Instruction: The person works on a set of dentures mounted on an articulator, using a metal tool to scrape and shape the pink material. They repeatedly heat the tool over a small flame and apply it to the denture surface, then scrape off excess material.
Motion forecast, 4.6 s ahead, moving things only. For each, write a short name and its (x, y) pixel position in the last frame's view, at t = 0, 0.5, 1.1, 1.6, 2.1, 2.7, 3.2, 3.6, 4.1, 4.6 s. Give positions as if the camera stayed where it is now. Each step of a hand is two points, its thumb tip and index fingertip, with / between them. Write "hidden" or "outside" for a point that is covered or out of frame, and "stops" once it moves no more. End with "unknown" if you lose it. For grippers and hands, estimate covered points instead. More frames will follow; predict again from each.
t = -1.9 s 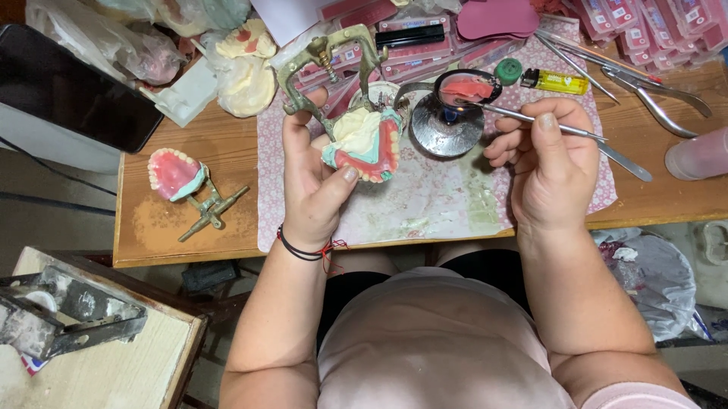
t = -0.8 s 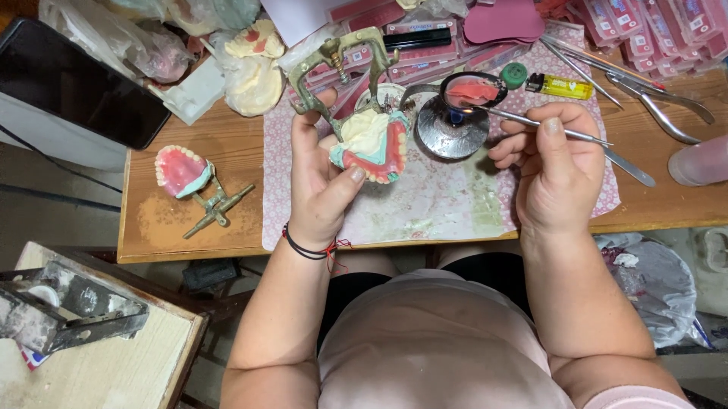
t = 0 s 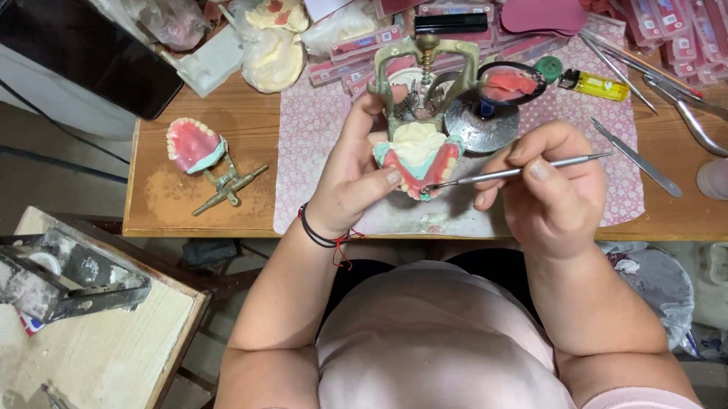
lower denture cast on metal articulator: (416, 141) (417, 144) (417, 145) (412, 138) (412, 135) (410, 133) (407, 132) (403, 130) (397, 125) (397, 124)
double-ended metal wax spatula: (518, 172) (522, 182) (531, 207) (594, 107) (589, 115) (525, 212) (528, 237) (493, 245) (460, 255) (472, 253)
left hand: (402, 171)/(392, 99) (402, 169)/(394, 94) (400, 169)/(395, 96) (394, 168)/(385, 91) (392, 166)/(382, 88) (401, 163)/(387, 85) (394, 164)/(382, 88) (389, 165)/(371, 100) stops
right hand: (529, 163)/(520, 158) (526, 184)/(524, 174) (521, 212)/(520, 205) (617, 97)/(597, 98) (610, 106)/(588, 106) (528, 214)/(513, 199) (522, 242)/(508, 229) (488, 248)/(477, 232) (449, 264)/(444, 245) (464, 265)/(454, 243)

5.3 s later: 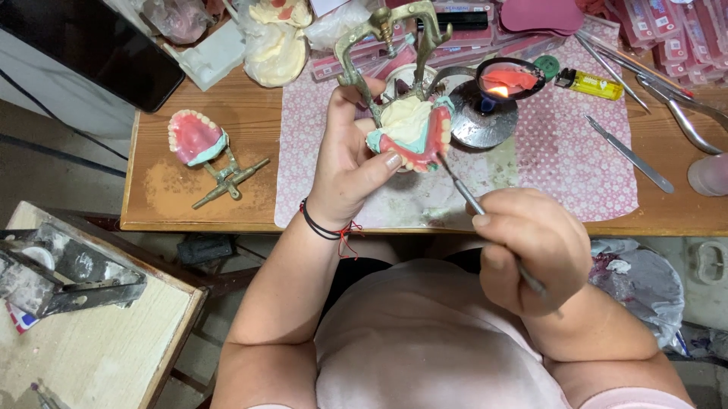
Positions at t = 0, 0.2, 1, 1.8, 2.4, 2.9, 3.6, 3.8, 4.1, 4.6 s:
lower denture cast on metal articulator: (405, 119) (407, 122) (408, 123) (421, 164) (418, 192) (415, 204) (414, 216) (423, 216) (426, 221) (415, 201)
double-ended metal wax spatula: (498, 236) (495, 235) (521, 224) (510, 159) (499, 180) (482, 189) (489, 200) (495, 203) (507, 204) (572, 198)
left hand: (397, 156)/(379, 89) (395, 156)/(381, 90) (392, 156)/(381, 87) (399, 200)/(401, 117) (393, 223)/(373, 136) (422, 239)/(443, 192) (429, 232)/(450, 217) (439, 243)/(452, 224) (441, 257)/(464, 233) (418, 224)/(437, 195)
right hand: (493, 249)/(482, 222) (499, 243)/(480, 221) (528, 228)/(510, 212) (437, 235)/(497, 191) (439, 239)/(498, 207) (427, 252)/(482, 208) (430, 256)/(490, 227) (432, 261)/(496, 233) (445, 267)/(505, 238) (556, 200)/(545, 149)

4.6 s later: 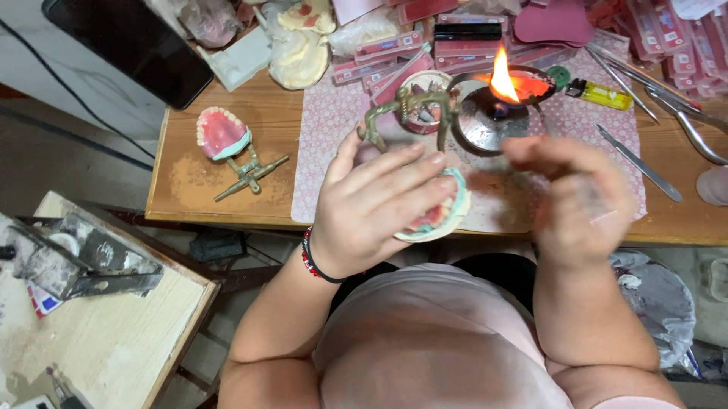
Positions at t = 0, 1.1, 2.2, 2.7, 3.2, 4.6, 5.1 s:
lower denture cast on metal articulator: (430, 191) (429, 198) (427, 201) (426, 201) (423, 199) (427, 207) (428, 207)
double-ended metal wax spatula: (580, 193) (597, 121) (520, 247) (498, 256) (495, 270) (556, 227) (636, 114)
left hand: (433, 212)/(450, 185) (446, 221)/(438, 173) (441, 222)/(442, 176) (442, 225)/(446, 176) (444, 225)/(443, 174) (440, 241)/(446, 185) (437, 240)/(439, 187)
right hand: (565, 194)/(555, 147) (606, 110)/(581, 109) (519, 246)/(501, 235) (488, 263)/(477, 243) (480, 272)/(466, 252) (545, 228)/(526, 220) (645, 111)/(621, 110)

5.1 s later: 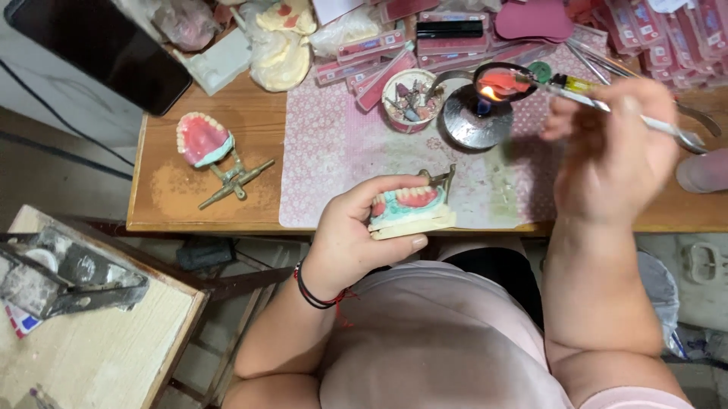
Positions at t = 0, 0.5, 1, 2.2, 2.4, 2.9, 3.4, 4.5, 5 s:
lower denture cast on metal articulator: (411, 208) (417, 205) (423, 217) (413, 214) (414, 212) (416, 217) (415, 223) (419, 231) (421, 226)
double-ended metal wax spatula: (610, 109) (581, 107) (552, 212) (581, 105) (576, 107) (565, 179) (548, 207) (559, 180) (576, 159)
left hand: (421, 241)/(421, 188) (428, 240)/(427, 184) (434, 252)/(442, 196) (424, 247)/(422, 194) (424, 246)/(423, 192) (424, 251)/(426, 197) (424, 257)/(429, 205) (427, 258)/(437, 215) (432, 252)/(437, 203)
right hand: (618, 106)/(596, 105) (594, 92)/(570, 99) (567, 210)/(538, 206) (602, 89)/(574, 94) (591, 93)/(565, 98) (583, 165)/(551, 176) (552, 205)/(531, 200) (556, 175)/(548, 158) (580, 145)/(571, 135)

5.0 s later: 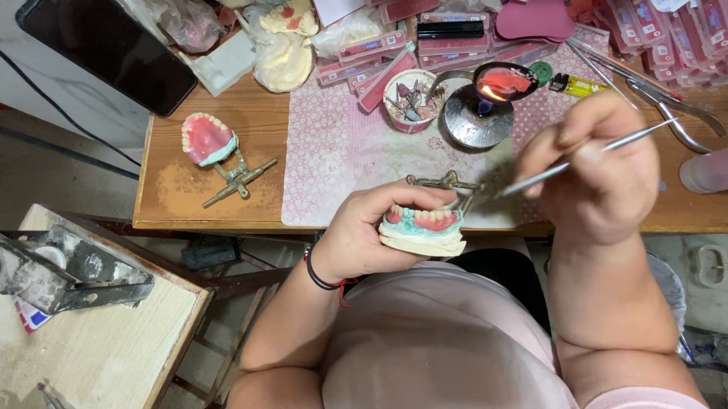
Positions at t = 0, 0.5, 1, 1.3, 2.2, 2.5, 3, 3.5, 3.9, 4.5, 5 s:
lower denture cast on metal articulator: (424, 226) (423, 210) (415, 204) (411, 203) (407, 197) (408, 198) (409, 207) (408, 211) (408, 211) (408, 210) (412, 215)
double-ended metal wax spatula: (578, 160) (588, 107) (582, 129) (529, 201) (582, 111) (580, 111) (541, 212) (545, 220) (551, 217) (602, 103) (592, 126)
left hand: (435, 252)/(440, 204) (429, 231)/(416, 188) (421, 212)/(424, 187) (423, 216)/(423, 182) (420, 223)/(416, 177) (419, 225)/(418, 177) (423, 237)/(422, 185) (421, 242)/(422, 186) (419, 242)/(422, 188) (416, 239)/(419, 185) (417, 244)/(425, 188)
right hand: (582, 146)/(573, 136) (607, 90)/(587, 96) (613, 113)/(583, 123) (545, 198)/(527, 193) (604, 94)/(573, 101) (599, 94)/(571, 100) (548, 208)/(520, 206) (551, 221)/(532, 210) (555, 217)/(541, 208) (614, 85)/(595, 92) (612, 108)/(583, 119)

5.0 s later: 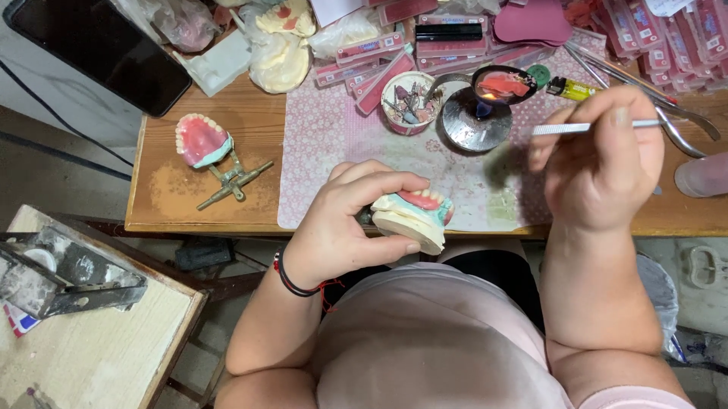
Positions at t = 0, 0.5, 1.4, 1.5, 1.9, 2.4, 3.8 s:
lower denture cast on metal articulator: (409, 216) (409, 218) (410, 218) (411, 219) (412, 214) (409, 196) (408, 195)
double-ended metal wax spatula: (591, 126) (553, 192) (564, 191) (555, 194) (604, 135) (572, 107) (526, 206)
left hand: (415, 245)/(423, 188) (416, 246)/(427, 193) (420, 250)/(425, 193) (421, 252)/(425, 193) (412, 242)/(420, 187) (404, 213)/(407, 165) (402, 212)/(398, 168)
right hand: (612, 109)/(582, 119) (560, 187)/(541, 178) (571, 186)/(555, 176) (558, 187)/(541, 180) (628, 123)/(586, 124) (598, 90)/(564, 97) (536, 206)/(515, 201)

